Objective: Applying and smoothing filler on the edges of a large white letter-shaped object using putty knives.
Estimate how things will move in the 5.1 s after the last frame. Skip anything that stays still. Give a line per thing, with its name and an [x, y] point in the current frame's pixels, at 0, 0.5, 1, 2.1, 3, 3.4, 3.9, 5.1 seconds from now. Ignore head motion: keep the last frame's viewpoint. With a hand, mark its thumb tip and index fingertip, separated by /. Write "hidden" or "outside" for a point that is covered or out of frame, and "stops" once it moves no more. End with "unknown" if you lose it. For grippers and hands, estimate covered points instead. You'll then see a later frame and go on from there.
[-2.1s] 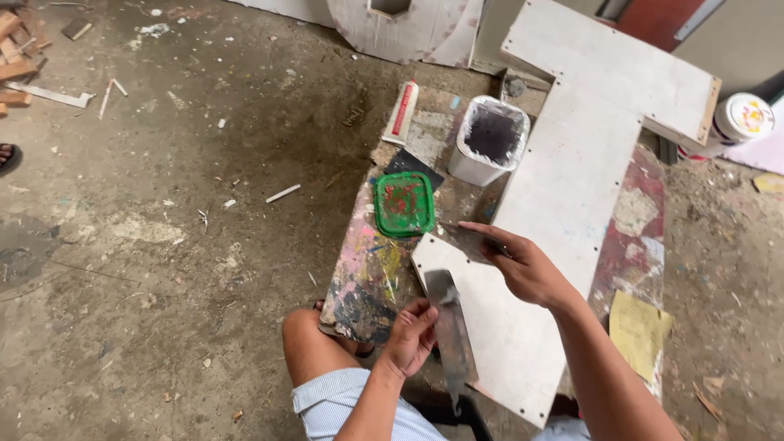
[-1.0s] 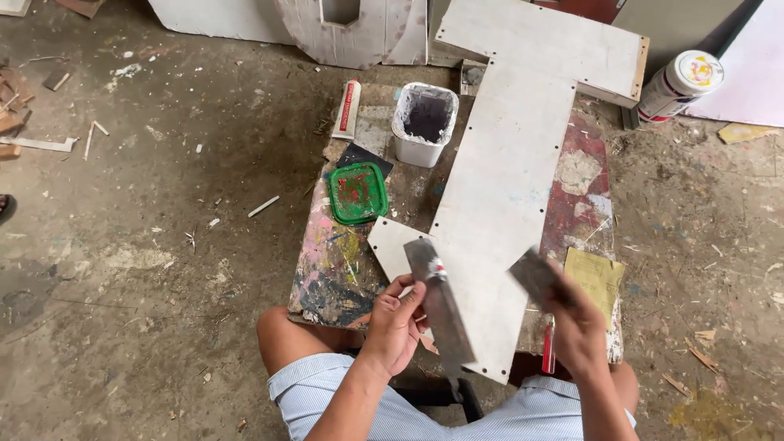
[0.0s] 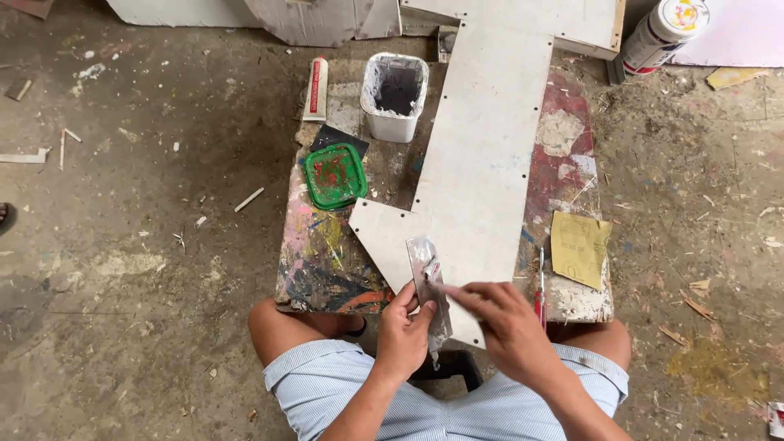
long narrow metal putty blade: [430, 292] [429, 294] [437, 297] [438, 295] [458, 319] [433, 274] [477, 278] [462, 301]
wide rectangular metal scraper: [456, 295] [464, 293] [463, 298] [476, 288] [511, 278] [565, 287] [515, 310] [557, 295]
left hand: [434, 301]/[440, 283] [435, 305]/[437, 282] [441, 309]/[443, 279] [441, 307]/[441, 276] [457, 327]/[465, 293] [435, 289]/[434, 258] [484, 309]/[486, 281] [459, 307]/[467, 284]
right hand: [486, 315]/[450, 284] [494, 314]/[452, 282] [493, 315]/[449, 289] [508, 311]/[466, 276] [523, 309]/[490, 292] [586, 283]/[582, 268] [529, 296]/[527, 293] [576, 287]/[589, 272]

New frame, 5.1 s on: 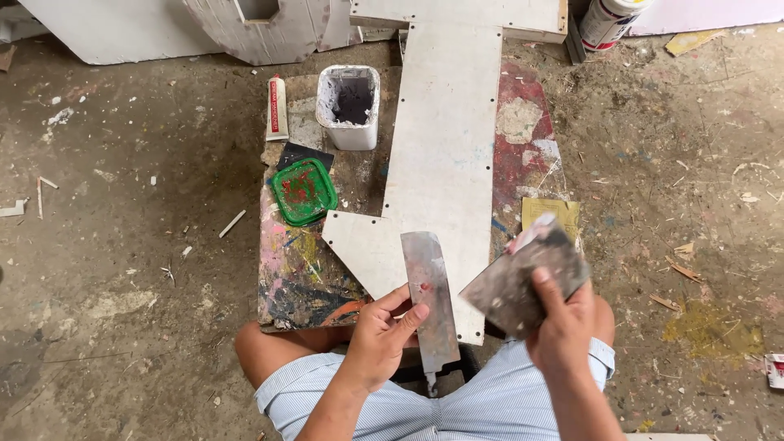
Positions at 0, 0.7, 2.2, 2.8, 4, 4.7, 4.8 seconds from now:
long narrow metal putty blade: [430, 301] [436, 301] [439, 311] [400, 318] [452, 300] [416, 279] [410, 276]
wide rectangular metal scraper: [524, 282] [527, 280] [519, 250] [512, 263] [500, 270] [494, 309] [498, 280]
left hand: [426, 307]/[435, 283] [432, 311]/[435, 283] [435, 321]/[447, 297] [404, 299]/[429, 314] [447, 291]/[434, 301] [409, 277]/[406, 280] [405, 277]/[407, 268]
right hand: [540, 273]/[554, 256] [541, 270]/[564, 254] [533, 241]/[547, 230] [524, 250]/[511, 236] [502, 279]/[488, 280] [496, 309]/[480, 283] [507, 295]/[488, 261]

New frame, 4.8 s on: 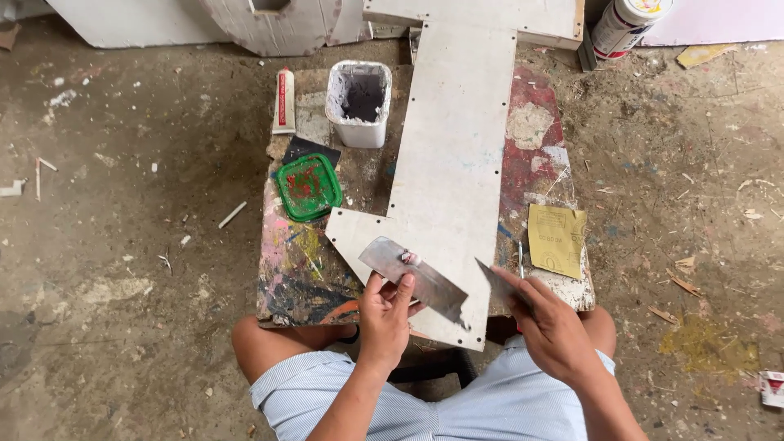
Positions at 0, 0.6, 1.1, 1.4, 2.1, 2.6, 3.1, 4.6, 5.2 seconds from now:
long narrow metal putty blade: [414, 278] [437, 283] [436, 287] [437, 285] [438, 301] [459, 334] [451, 334] [473, 316] [466, 305]
wide rectangular metal scraper: [503, 287] [458, 292] [470, 293] [459, 289] [467, 294] [495, 287] [500, 283] [573, 291] [520, 293]
left hand: [410, 279]/[411, 270] [439, 293]/[437, 292] [435, 295]/[428, 307] [439, 296]/[437, 297] [438, 304]/[441, 310] [449, 325]/[455, 310] [440, 326]/[447, 310] [460, 314]/[458, 296] [452, 303]/[443, 288]
right hand: [512, 302]/[495, 267] [475, 307]/[451, 274] [478, 305]/[453, 271] [482, 312]/[447, 272] [497, 322]/[456, 293] [514, 313]/[480, 312] [524, 311]/[478, 310] [582, 244]/[553, 265] [533, 276]/[519, 266]

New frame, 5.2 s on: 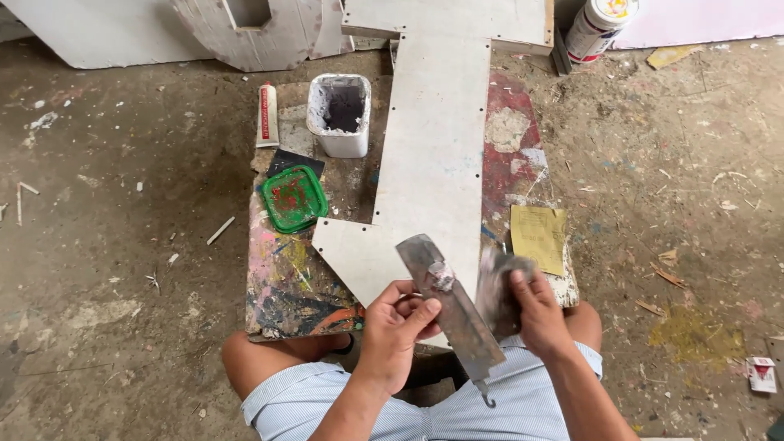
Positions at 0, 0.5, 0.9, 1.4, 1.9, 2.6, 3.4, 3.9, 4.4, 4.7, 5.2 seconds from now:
long narrow metal putty blade: [451, 306] [444, 304] [420, 290] [437, 295] [455, 348] [439, 318] [413, 285] [416, 284] [405, 279] [401, 277] [409, 274]
wide rectangular metal scraper: [505, 292] [499, 294] [537, 310] [485, 326] [493, 307] [493, 335] [441, 307] [448, 304] [442, 293] [440, 278] [452, 272]
left hand: [436, 305]/[428, 290] [435, 304]/[424, 296] [413, 294]/[406, 291] [448, 319]/[454, 309] [452, 329]/[431, 350] [420, 300]/[426, 311] [422, 301]/[412, 284] [423, 304]/[416, 289] [420, 298]/[403, 277] [411, 291]/[395, 269] [415, 287]/[403, 265]
right hand: [516, 275]/[503, 266] [515, 296]/[502, 275] [551, 297]/[554, 270] [491, 306]/[491, 292] [501, 287]/[506, 270] [486, 322]/[468, 303] [458, 329]/[428, 289] [465, 321]/[430, 288] [456, 311]/[430, 271] [447, 294]/[428, 262] [453, 288]/[432, 262]

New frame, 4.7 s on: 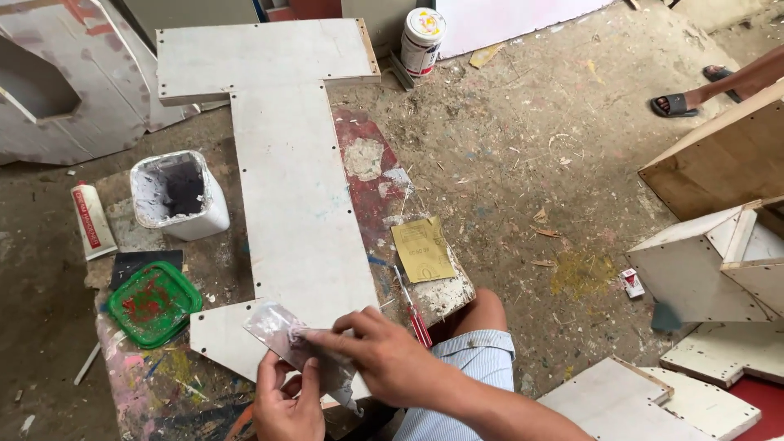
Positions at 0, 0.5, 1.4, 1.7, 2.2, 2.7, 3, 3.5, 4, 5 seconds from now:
long narrow metal putty blade: [298, 349] [305, 343] [297, 351] [304, 358] [312, 371] [251, 375] [279, 350] [320, 322] [336, 386] [331, 348]
wide rectangular metal scraper: [326, 343] [338, 330] [331, 331] [332, 343] [341, 318] [375, 298] [365, 347] [370, 340] [371, 328] [390, 352]
left hand: [313, 360]/[290, 343] [314, 355]/[296, 336] [304, 359]/[291, 339] [305, 366]/[291, 340] [304, 375]/[298, 333] [243, 388]/[241, 352] [284, 365]/[272, 333] [328, 359]/[313, 327] [332, 372]/[336, 342] [328, 346]/[317, 355]
right hand: [340, 356]/[307, 333] [345, 346]/[314, 329] [343, 344]/[307, 328] [368, 342]/[314, 347] [360, 339]/[321, 347] [405, 320]/[361, 309] [375, 324]/[363, 301] [375, 314]/[375, 310] [378, 303]/[378, 300] [382, 339]/[399, 352]

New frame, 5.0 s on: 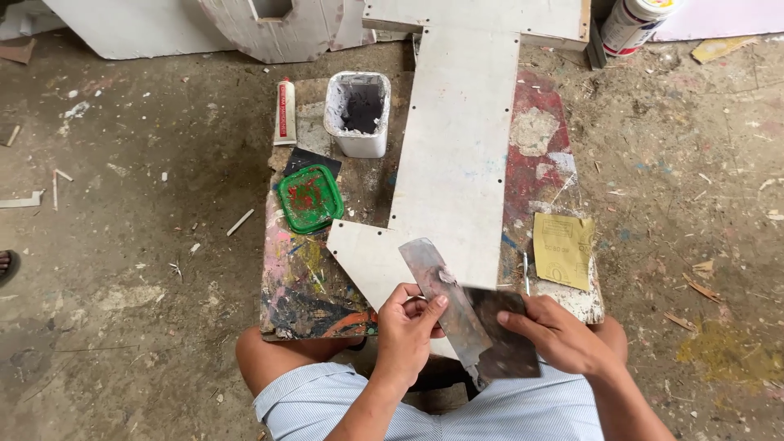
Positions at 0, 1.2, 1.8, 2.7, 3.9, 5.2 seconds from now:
long narrow metal putty blade: [445, 301] [426, 265] [437, 265] [433, 271] [435, 274] [430, 281]
wide rectangular metal scraper: [501, 332] [446, 281] [454, 290] [473, 271] [459, 284] [476, 293]
left hand: [443, 298]/[429, 301] [433, 278]/[431, 270] [434, 284]/[420, 257] [433, 292]/[419, 265] [433, 293]/[419, 261] [425, 299]/[413, 266]
right hand: [499, 317]/[509, 336] [466, 301]/[437, 263] [469, 302]/[443, 273] [486, 286]/[458, 252] [476, 306]/[443, 274] [502, 309]/[451, 278]

